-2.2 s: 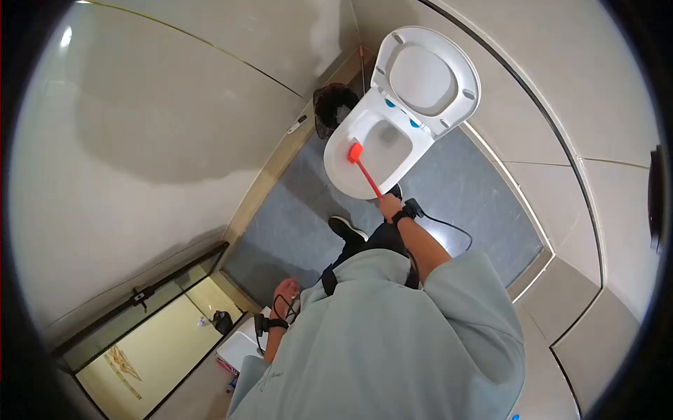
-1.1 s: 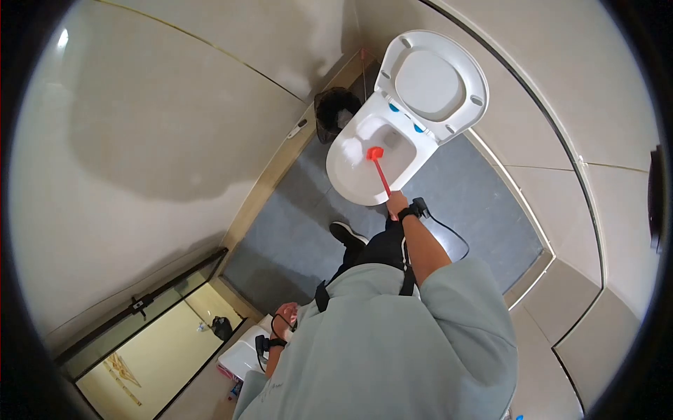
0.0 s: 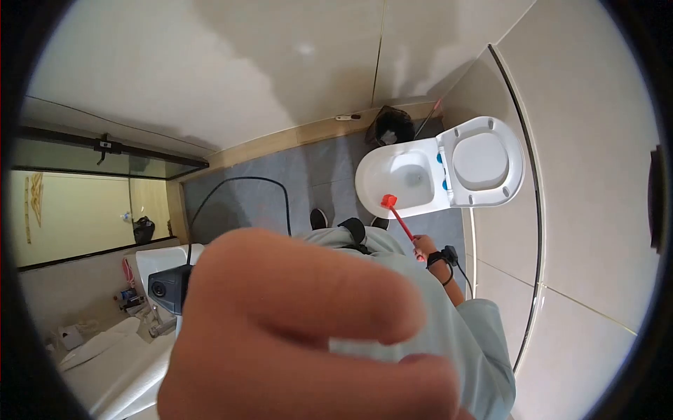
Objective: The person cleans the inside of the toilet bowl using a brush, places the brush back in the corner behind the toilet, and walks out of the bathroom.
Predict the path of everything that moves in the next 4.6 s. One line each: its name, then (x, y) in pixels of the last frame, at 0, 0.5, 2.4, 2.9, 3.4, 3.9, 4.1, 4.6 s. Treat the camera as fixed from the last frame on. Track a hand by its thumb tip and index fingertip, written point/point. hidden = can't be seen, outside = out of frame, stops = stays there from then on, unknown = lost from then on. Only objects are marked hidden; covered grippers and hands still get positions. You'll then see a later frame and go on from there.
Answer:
red toilet brush: (402, 222) (395, 218) (411, 188) (402, 182) (381, 190) (380, 190) (385, 203) (402, 187)
right hand: (414, 243)/(410, 243) (407, 240)/(405, 242) (399, 209)/(399, 213) (395, 204)/(392, 207) (381, 214)/(379, 215) (380, 218)/(379, 219) (391, 233)/(390, 231) (412, 214)/(410, 210)

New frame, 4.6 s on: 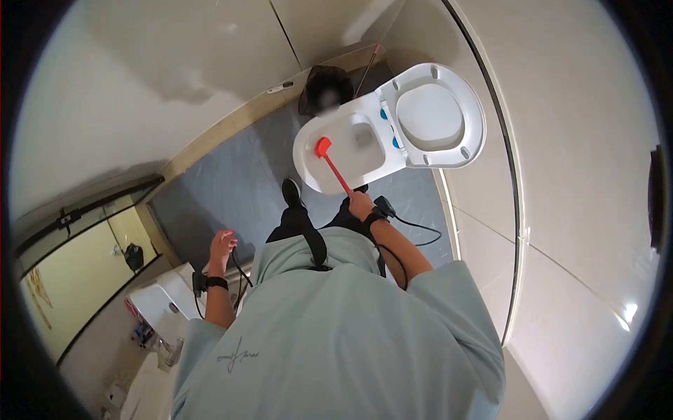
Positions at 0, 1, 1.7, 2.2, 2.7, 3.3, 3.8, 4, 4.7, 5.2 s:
red toilet brush: (335, 170) (340, 182) (329, 175) (330, 179) (367, 157) (365, 172) (358, 141) (354, 164) (346, 165) (339, 149)
left hand: (230, 236)/(234, 235) (316, 226)/(319, 226) (323, 239)/(321, 237) (317, 230)/(313, 230) (250, 292)/(255, 293) (275, 278)/(280, 279) (275, 270)/(279, 269) stops
right hand: (353, 199)/(351, 194) (347, 200)/(341, 205) (316, 218)/(315, 219) (332, 210)/(332, 212) (373, 183)/(370, 185) (373, 202)/(376, 202) (357, 172)/(359, 174) (357, 188)/(360, 188) (355, 190)/(356, 188) (342, 169)/(340, 172)

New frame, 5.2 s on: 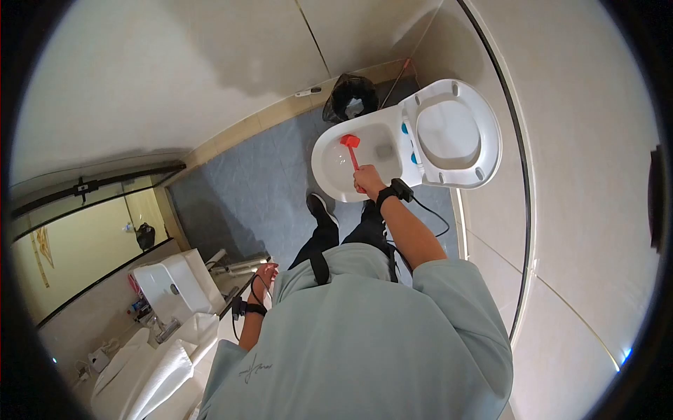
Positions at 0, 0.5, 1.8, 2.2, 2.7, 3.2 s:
red toilet brush: (353, 156) (338, 186) (328, 177) (371, 167) (379, 159) (341, 175)
left hand: (272, 268)/(277, 267) (265, 266)/(270, 265) (238, 253)/(244, 253) (250, 252)/(253, 251) (276, 256)/(280, 257) (286, 261)/(290, 262)
right hand: (354, 176)/(352, 179) (343, 216)/(347, 212) (326, 209)/(330, 208) (371, 190)/(371, 192) (377, 180)/(377, 181) (349, 209)/(349, 207)

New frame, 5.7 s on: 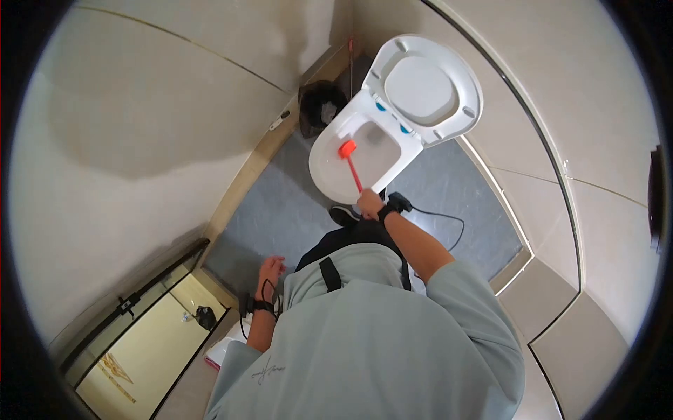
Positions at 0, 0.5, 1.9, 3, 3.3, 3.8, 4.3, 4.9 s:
red toilet brush: (353, 169) (349, 176) (328, 194) (366, 150) (372, 143) (345, 169) (344, 150) (358, 187)
left hand: (278, 260)/(283, 259) (290, 251)/(293, 248) (258, 199)/(263, 199) (260, 214)/(265, 215) (255, 234)/(259, 235) (274, 211)/(279, 213) (256, 230)/(260, 230) (263, 213)/(268, 214)
right hand: (364, 207)/(364, 206) (367, 211)/(366, 209) (334, 225)/(337, 226) (370, 174)/(372, 177) (375, 163)/(373, 165) (356, 202)/(352, 207) (343, 179)/(342, 184) (381, 219)/(382, 216)

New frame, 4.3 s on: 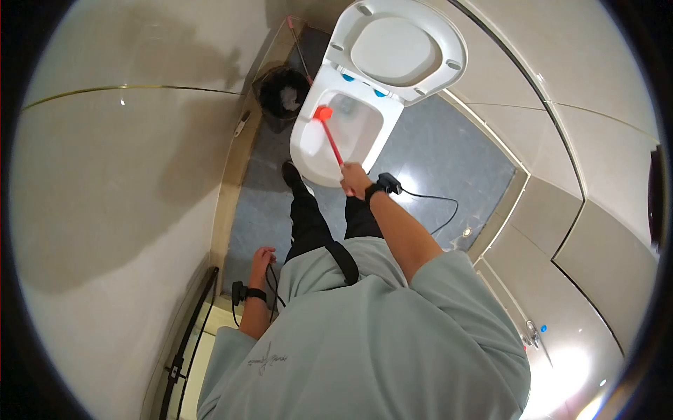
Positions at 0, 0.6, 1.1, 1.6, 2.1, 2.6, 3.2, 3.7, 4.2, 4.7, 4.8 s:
red toilet brush: (331, 139) (359, 171) (349, 133) (347, 157) (334, 153) (332, 191) (345, 203) (342, 196) stops
left hand: (269, 252)/(273, 250) (271, 235)/(277, 233) (275, 266)/(278, 263) (259, 267)/(262, 264) (220, 247)/(225, 244) (225, 242)/(226, 246) (239, 224)/(242, 227) (233, 225)/(236, 227) (233, 222)/(237, 223) stops
right hand: (341, 169)/(341, 175) (393, 196)/(392, 193) (359, 157)/(362, 163) (363, 191)/(365, 190) (335, 180)/(337, 180) (339, 224)/(342, 224) (349, 229)/(353, 230) (350, 224)/(353, 224) (345, 225)/(350, 226) (347, 233)/(349, 232) (348, 230)/(352, 228)

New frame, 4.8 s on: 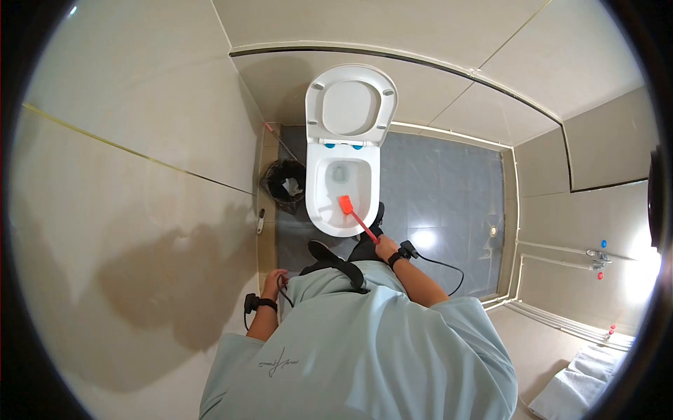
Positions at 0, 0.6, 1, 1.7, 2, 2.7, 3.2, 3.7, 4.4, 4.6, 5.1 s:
red toilet brush: (360, 222) (356, 217) (358, 188) (357, 180) (357, 191) (347, 188) (355, 202) (357, 203) (366, 206) (371, 209) (380, 215)
left hand: (283, 273)/(287, 273) (286, 286)/(290, 285) (311, 296)/(314, 293) (378, 309)/(381, 306) (379, 313)/(381, 309) (376, 318)/(377, 315) (373, 318)/(374, 315) (367, 314)/(369, 311) (360, 316)/(359, 313) (356, 314)/(356, 315) (351, 315)/(356, 315)
right hand: (377, 243)/(380, 242) (379, 235)/(379, 234) (377, 204)/(377, 202) (376, 189)/(375, 190) (379, 201)/(379, 201) (368, 196)/(368, 199) (381, 207)/(382, 209) (383, 210)/(383, 208) (391, 209)/(392, 213) (394, 211)/(393, 212) (401, 212)/(402, 211)

